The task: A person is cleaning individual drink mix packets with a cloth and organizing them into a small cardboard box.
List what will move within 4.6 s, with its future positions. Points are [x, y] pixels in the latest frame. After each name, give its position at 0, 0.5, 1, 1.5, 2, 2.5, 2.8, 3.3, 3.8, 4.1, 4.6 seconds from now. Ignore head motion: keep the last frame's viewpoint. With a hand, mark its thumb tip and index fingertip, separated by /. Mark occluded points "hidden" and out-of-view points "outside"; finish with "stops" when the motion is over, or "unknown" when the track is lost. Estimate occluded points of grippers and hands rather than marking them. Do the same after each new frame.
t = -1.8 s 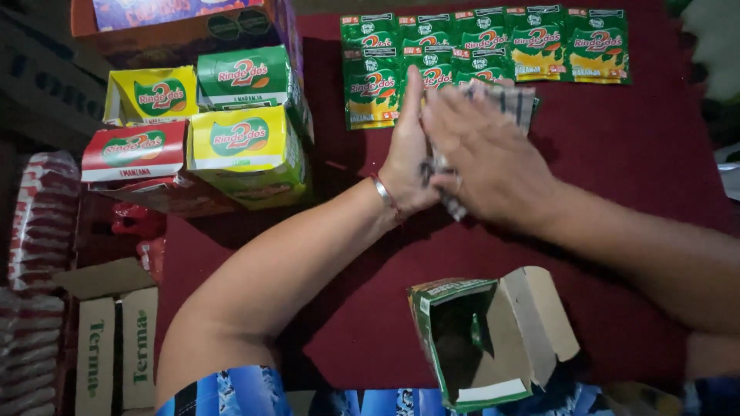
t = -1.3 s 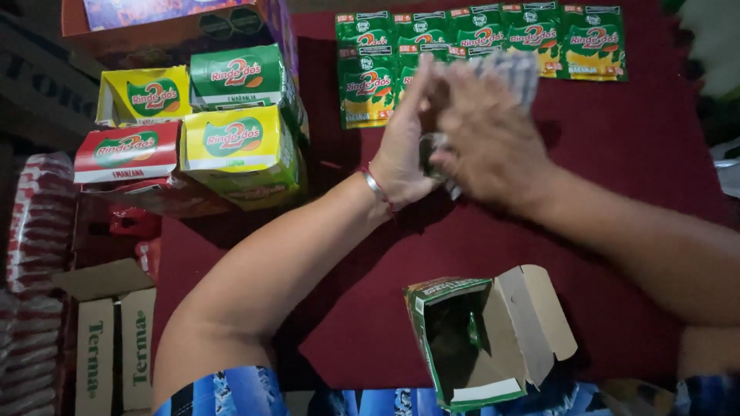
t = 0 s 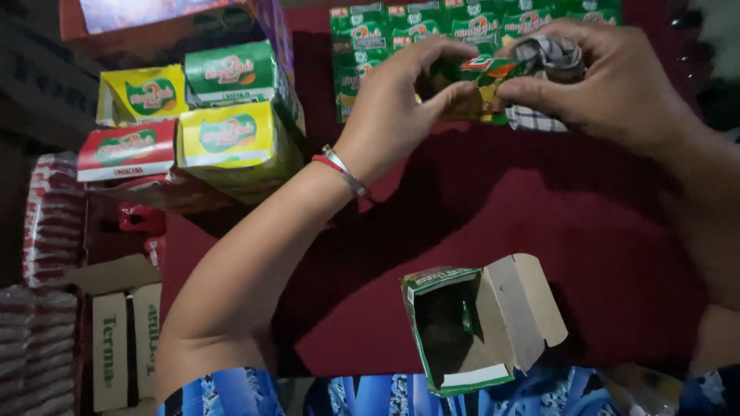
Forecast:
white checkered cloth: [543, 75] [579, 159] [633, 288] [479, 392] [577, 346] [511, 123] [482, 128] [490, 167] [473, 131] [491, 100] [493, 92]
green drink mix packet: [480, 83] [478, 195] [476, 349] [448, 323] stops
green drink mix packet: [454, 51] [454, 51] [454, 51] [454, 51] [454, 51] [454, 51] [476, 81] [458, 139] [460, 112] [445, 122] [445, 122]
left hand: [474, 87]/[477, 57] [471, 156]/[440, 82] [476, 303]/[513, 277] [480, 288]/[500, 289] [472, 299]/[498, 287] [474, 158]/[491, 155] [459, 111]/[462, 127] [433, 74]/[451, 84] [406, 68]/[462, 125] [404, 61]/[479, 99] [399, 57]/[490, 80]

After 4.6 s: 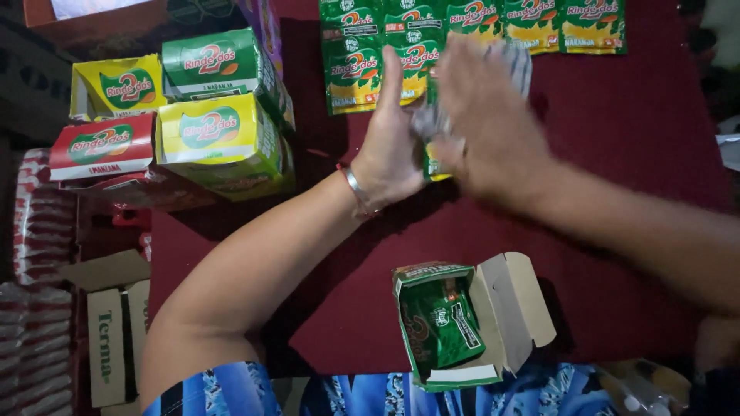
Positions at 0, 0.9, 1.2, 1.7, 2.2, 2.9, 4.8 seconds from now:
white checkered cloth: [491, 87] [476, 122] [518, 95] [480, 2] [432, 86] [428, 86] [568, 335]
green drink mix packet: [439, 125] [448, 100] [460, 130] [443, 71] [410, 69] [420, 57] [473, 332]
left hand: [393, 50]/[489, 74] [428, 49]/[465, 51] [404, 27]/[474, 33] [422, 50]/[446, 52] [353, 31]/[443, 22] [327, 20]/[426, 43] [432, 61]/[471, 62]
right hand: [432, 149]/[436, 62] [456, 161]/[429, 136] [496, 77]/[489, 73] outside/[488, 2] [388, 150]/[375, 81] [376, 147]/[360, 81] [521, 364]/[488, 363]

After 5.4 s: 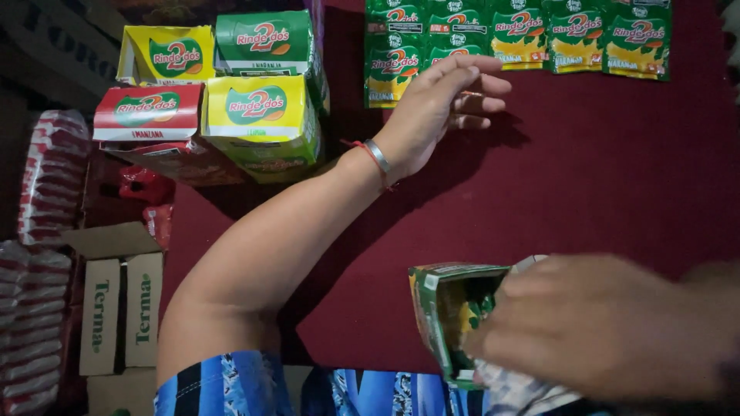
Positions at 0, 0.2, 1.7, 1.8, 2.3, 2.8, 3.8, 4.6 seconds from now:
white checkered cloth: [520, 384] [560, 185] [569, 19] [550, 29] [468, 75] [483, 51] [567, 17] [480, 89]
green drink mix packet: [456, 49] [456, 49] [492, 87] [474, 90] [473, 97] [480, 90] [513, 29] [486, 96]
left hand: [474, 70]/[499, 68] [443, 63]/[463, 50] [458, 47]/[512, 54] [439, 40]/[494, 69] [422, 29]/[495, 32] [425, 28]/[500, 36] [449, 35]/[490, 48] [465, 80]/[513, 56]
right hand: [510, 352]/[471, 337] [530, 208]/[518, 197] [529, 22]/[525, 31] [462, 77]/[475, 70] [461, 63]/outside [473, 50]/outside outside/[566, 9] [490, 58]/[485, 15]

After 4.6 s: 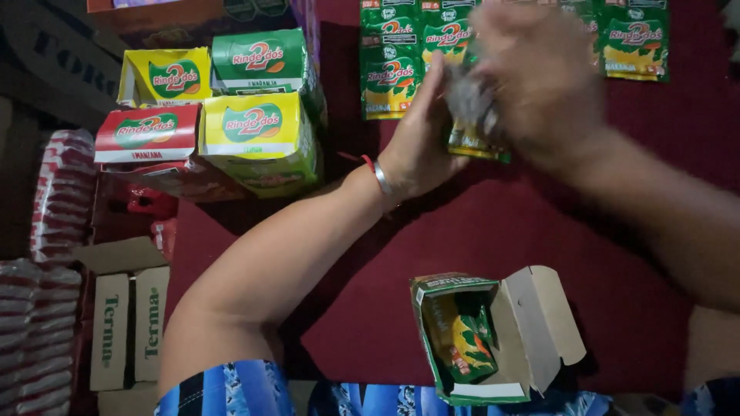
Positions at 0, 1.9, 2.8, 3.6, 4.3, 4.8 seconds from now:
white checkered cloth: [472, 102] hidden [516, 107] [629, 174] [517, 410] [533, 403]
green drink mix packet: [476, 110] [469, 79] [471, 85] [542, 80] [476, 324] [465, 336]
left hand: [457, 92]/[505, 67] [441, 56]/[454, 51] [455, 56]/[455, 76] [480, 84]/[487, 47] [473, 78]/[486, 74] [478, 82]/[491, 80]

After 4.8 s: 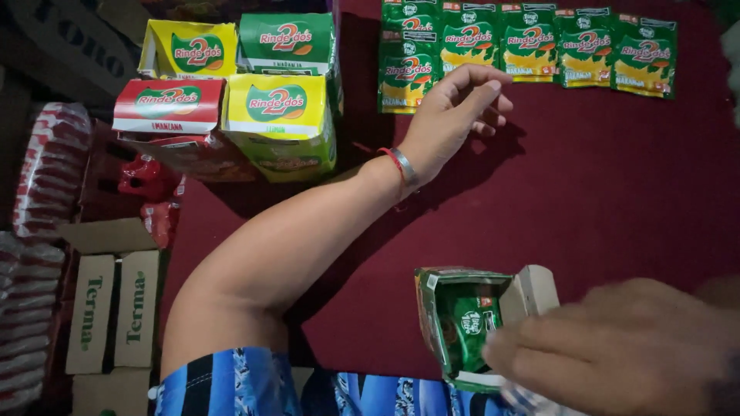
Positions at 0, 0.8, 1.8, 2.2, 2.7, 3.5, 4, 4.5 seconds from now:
white checkered cloth: [534, 399] [509, 410] [559, 93] [447, 78] [627, 96] [463, 93] [464, 54] [461, 71]
green drink mix packet: [407, 75] [407, 75] [407, 75] [395, 79] [532, 43] [460, 92] [460, 100] [458, 105]
left hand: [495, 84]/[507, 83] [496, 89]/[511, 88] [491, 101]/[497, 105] [503, 136]/[500, 141] [494, 96]/[506, 108] [421, 40]/[502, 57] [419, 37]/[500, 50] [423, 37]/[498, 44]
right hand: outside/[495, 359] [542, 411]/[475, 370] [514, 55]/[568, 107] [417, 61]/[431, 33] [532, 53]/[544, 45] [458, 126]/[458, 104] [441, 94]/[447, 33] [444, 109]/[440, 32]

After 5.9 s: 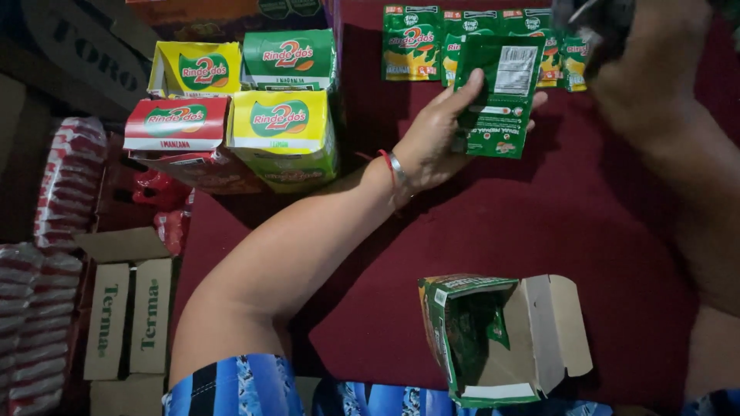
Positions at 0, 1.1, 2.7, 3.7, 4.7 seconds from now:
white checkered cloth: [592, 23] [478, 75] [549, 410] [420, 55] [471, 21]
green drink mix packet: [497, 97] [476, 121] [500, 354] [484, 338] [484, 338]
green drink mix packet: [412, 43] [412, 43] [412, 43] [401, 42] [427, 57]
left hand: [480, 69]/[522, 66] [445, 53]/[514, 68] [494, 96]/[523, 97] [510, 148]/[518, 167] [419, 134]/[452, 140]
right hand: [589, 27]/[601, 13] [463, 93]/[468, 50] outside/[553, 345] [422, 83]/[416, 53] [460, 54]/[468, 19]

